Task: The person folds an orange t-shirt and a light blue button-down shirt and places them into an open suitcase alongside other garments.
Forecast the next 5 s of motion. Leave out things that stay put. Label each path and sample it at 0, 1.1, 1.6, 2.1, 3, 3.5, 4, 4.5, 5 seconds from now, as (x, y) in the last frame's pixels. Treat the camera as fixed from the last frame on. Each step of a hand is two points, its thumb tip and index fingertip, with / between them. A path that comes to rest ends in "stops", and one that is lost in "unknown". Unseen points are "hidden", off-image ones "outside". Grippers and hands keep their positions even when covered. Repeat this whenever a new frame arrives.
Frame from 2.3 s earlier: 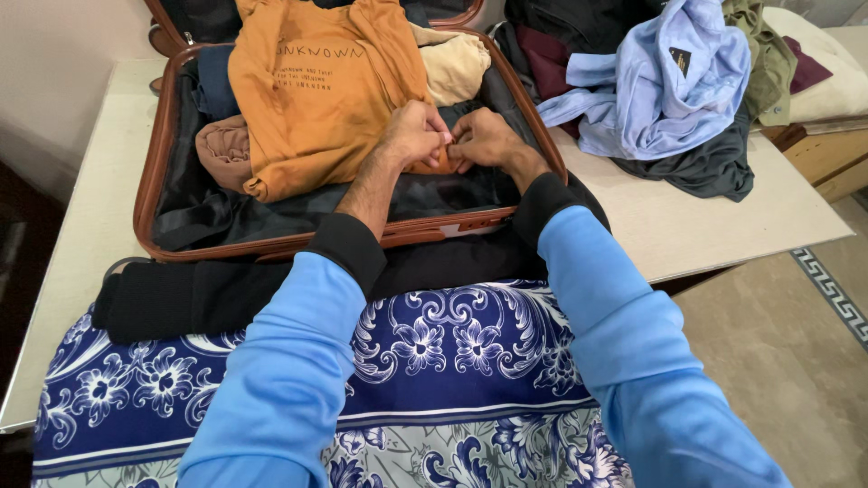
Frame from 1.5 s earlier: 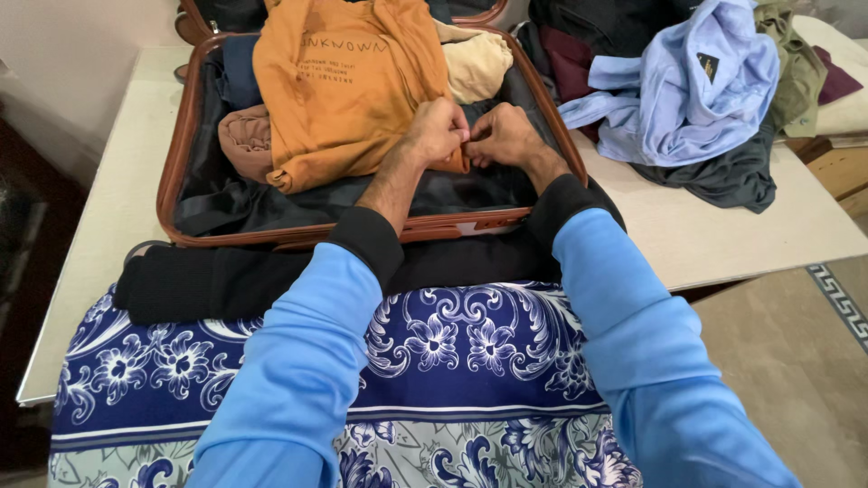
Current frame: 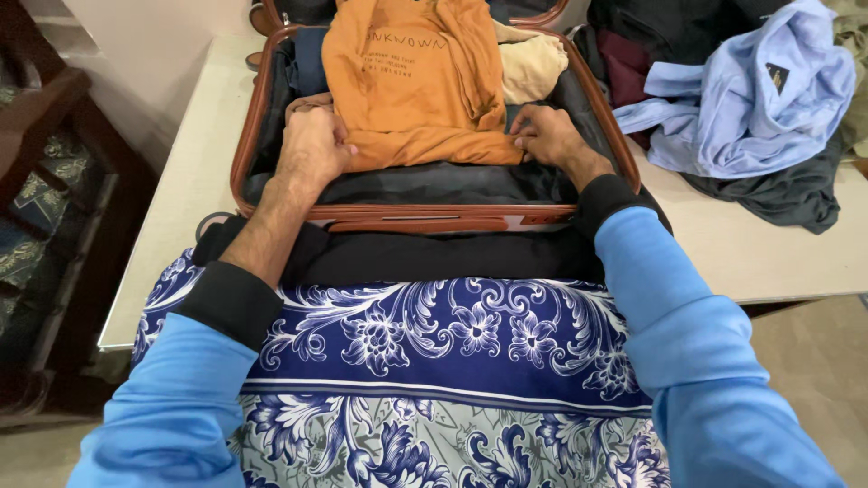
orange t-shirt: (415, 81) (415, 78) (421, 77) (433, 102) (430, 116) (432, 115) (438, 108) (445, 132) (448, 136)
left hand: (352, 151)/(338, 141) (362, 148)/(352, 121) (364, 147)/(355, 137) (366, 168)/(375, 154) (368, 183)/(363, 161) (370, 180)/(366, 160) (372, 186)/(376, 143) (377, 173)/(376, 163) (366, 164)/(369, 162)
right hand: (516, 143)/(515, 134) (504, 145)/(502, 123) (534, 120)/(531, 109) (547, 155)/(528, 142) (534, 169)/(530, 154) (529, 175)/(532, 163) (528, 173)/(534, 145) (537, 166)/(542, 166) (535, 164)/(537, 154)

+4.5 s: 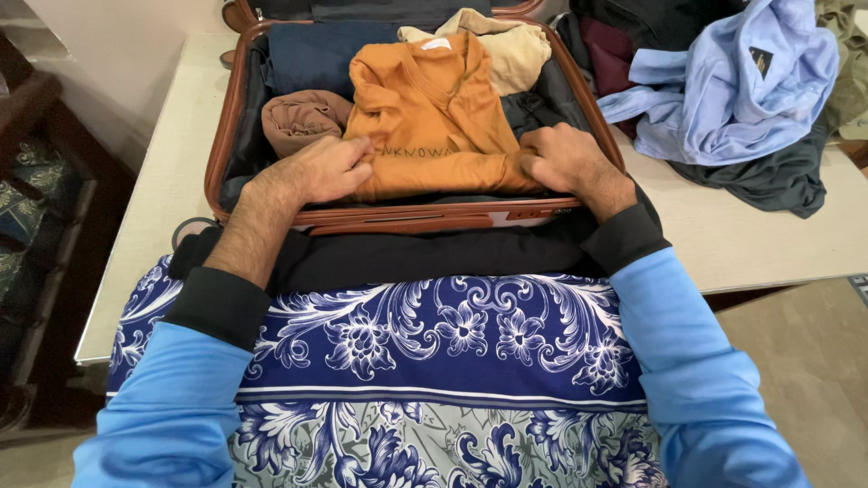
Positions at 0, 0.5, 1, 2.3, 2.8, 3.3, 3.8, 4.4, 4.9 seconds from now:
orange t-shirt: (431, 125) (434, 128) (434, 128) (432, 144) (434, 141) (433, 137) (430, 153) (433, 146) (435, 155)
left hand: (363, 168)/(362, 157) (351, 159)/(355, 157) (360, 203)/(355, 156) (371, 169)/(357, 118) (381, 191)/(364, 158) (370, 154)/(366, 136) (371, 156)/(373, 150) (383, 170)/(364, 142) (370, 192)/(363, 141)
right hand: (525, 158)/(530, 158) (523, 156)/(525, 146) (516, 190)/(519, 150) (522, 168)/(525, 162) (521, 157)/(531, 128) (508, 172)/(512, 142) (513, 166)/(516, 149) (509, 166)/(515, 146) (518, 162)/(517, 139)

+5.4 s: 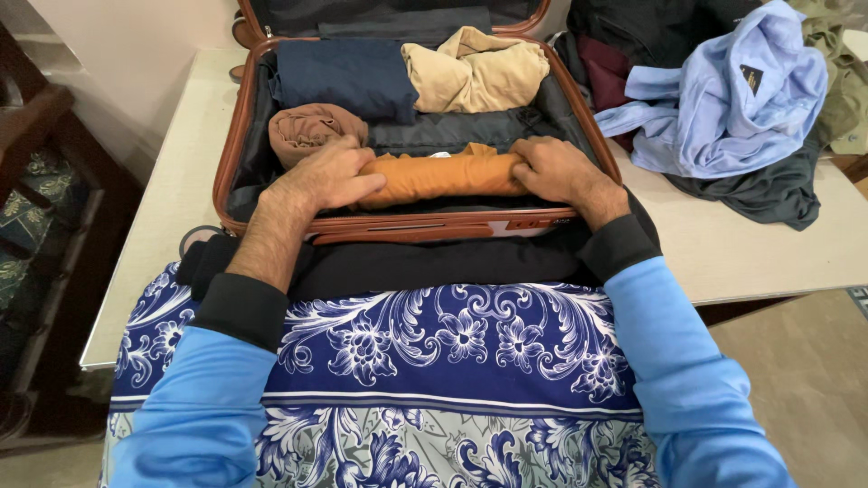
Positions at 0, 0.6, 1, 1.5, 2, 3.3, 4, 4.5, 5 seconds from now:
orange t-shirt: (437, 176) (437, 170) (438, 176) (438, 176) (446, 175) (463, 175) (475, 159) (467, 154) (447, 130)
left hand: (380, 180)/(369, 165) (380, 211)/(376, 157) (376, 207)/(371, 166) (379, 202)/(370, 168) (383, 179)/(390, 157) (404, 205)/(392, 175) (458, 175)/(435, 130) (457, 141)/(432, 129) (446, 86)/(433, 100)
right hand: (518, 167)/(517, 156) (509, 186)/(511, 147) (510, 173)/(514, 154) (512, 165)/(514, 161) (502, 177)/(506, 165) (504, 174)/(507, 164) (505, 167)/(511, 151) (488, 168)/(493, 139) (455, 133)/(474, 92)

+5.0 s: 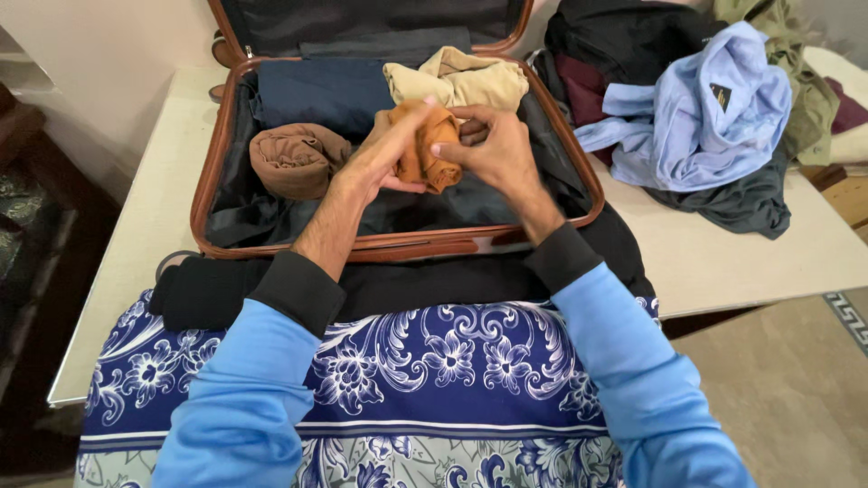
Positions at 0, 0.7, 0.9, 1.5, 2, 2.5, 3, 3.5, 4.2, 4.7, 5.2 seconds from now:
orange t-shirt: (429, 144) (423, 111) (423, 108) (414, 98) (423, 103) (406, 92) (428, 127) (413, 113) (425, 127) (418, 121) (426, 125)
left hand: (426, 101)/(415, 115) (424, 102)/(396, 77) (423, 100)/(398, 67) (391, 96)/(429, 101) (397, 107)/(431, 106) (375, 100)/(411, 90) (425, 158)/(430, 63) (409, 141)/(409, 45) (425, 143)/(422, 75) (410, 112)/(432, 115) (427, 120)/(444, 117)
right hand: (436, 148)/(454, 106) (445, 139)/(456, 100) (433, 141)/(449, 95) (480, 124)/(477, 103) (512, 109)/(514, 100) (487, 146)/(497, 95) (516, 144)/(518, 79) (464, 145)/(464, 131) (460, 142)/(471, 134) (442, 157)/(438, 139) (436, 174)/(434, 132)

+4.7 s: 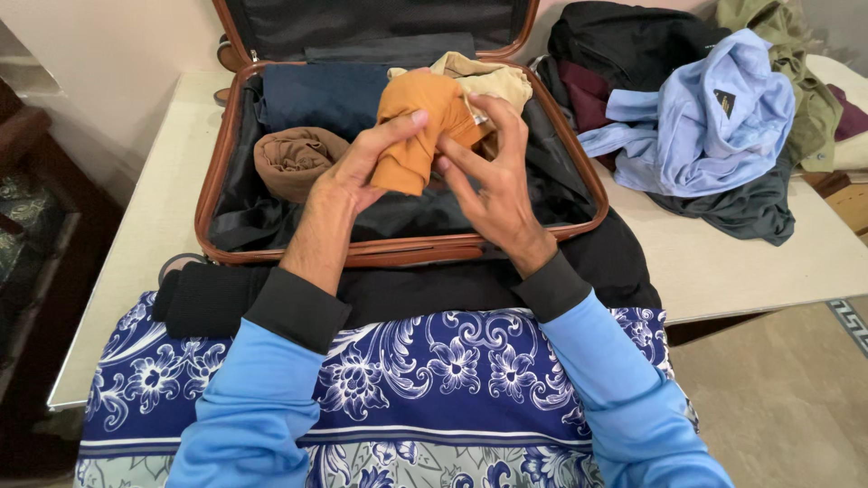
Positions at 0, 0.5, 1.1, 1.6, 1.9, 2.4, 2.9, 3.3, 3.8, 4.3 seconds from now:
orange t-shirt: (423, 127) (431, 131) (421, 114) (416, 108) (421, 114) (428, 124) (430, 144) (426, 144) (421, 152) (426, 170)
left hand: (415, 119)/(437, 122) (432, 127)/(448, 123) (391, 98)/(439, 104) (386, 98)/(429, 93) (391, 104)/(433, 96) (399, 111)/(440, 115) (409, 130)/(450, 134) (401, 126)/(444, 122) (410, 132)/(433, 90) (423, 158)/(444, 124)
right hand: (447, 164)/(443, 146) (440, 180)/(438, 138) (482, 144)/(491, 117) (476, 146)/(501, 117) (485, 136)/(496, 120) (510, 139)/(518, 109) (484, 159)/(500, 111) (480, 165)/(488, 139) (483, 160)/(458, 156) (477, 170)/(474, 154)

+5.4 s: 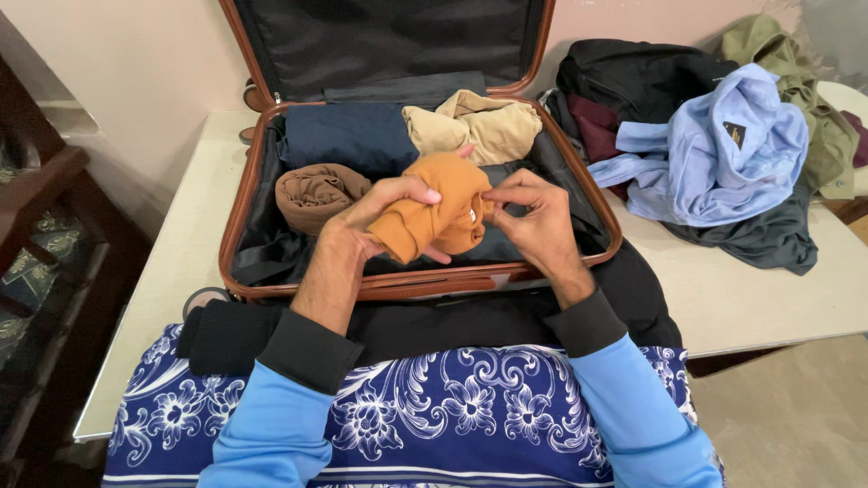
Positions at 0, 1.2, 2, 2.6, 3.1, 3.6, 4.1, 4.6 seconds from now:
orange t-shirt: (435, 203) (439, 208) (436, 218) (429, 217) (437, 209) (439, 207) (435, 171) (440, 177)
left hand: (430, 194)/(465, 153) (435, 205)/(486, 170) (438, 225)/(486, 164) (428, 226)/(475, 167) (439, 217)/(475, 157) (438, 219)/(477, 166) (451, 176)/(425, 118) (422, 135)/(425, 116)
right hand: (483, 212)/(483, 192) (481, 202)/(491, 173) (478, 199)/(487, 191) (471, 209)/(473, 179) (477, 197)/(488, 173) (473, 197)/(489, 175) (463, 186)/(467, 180) (436, 226)/(456, 179)

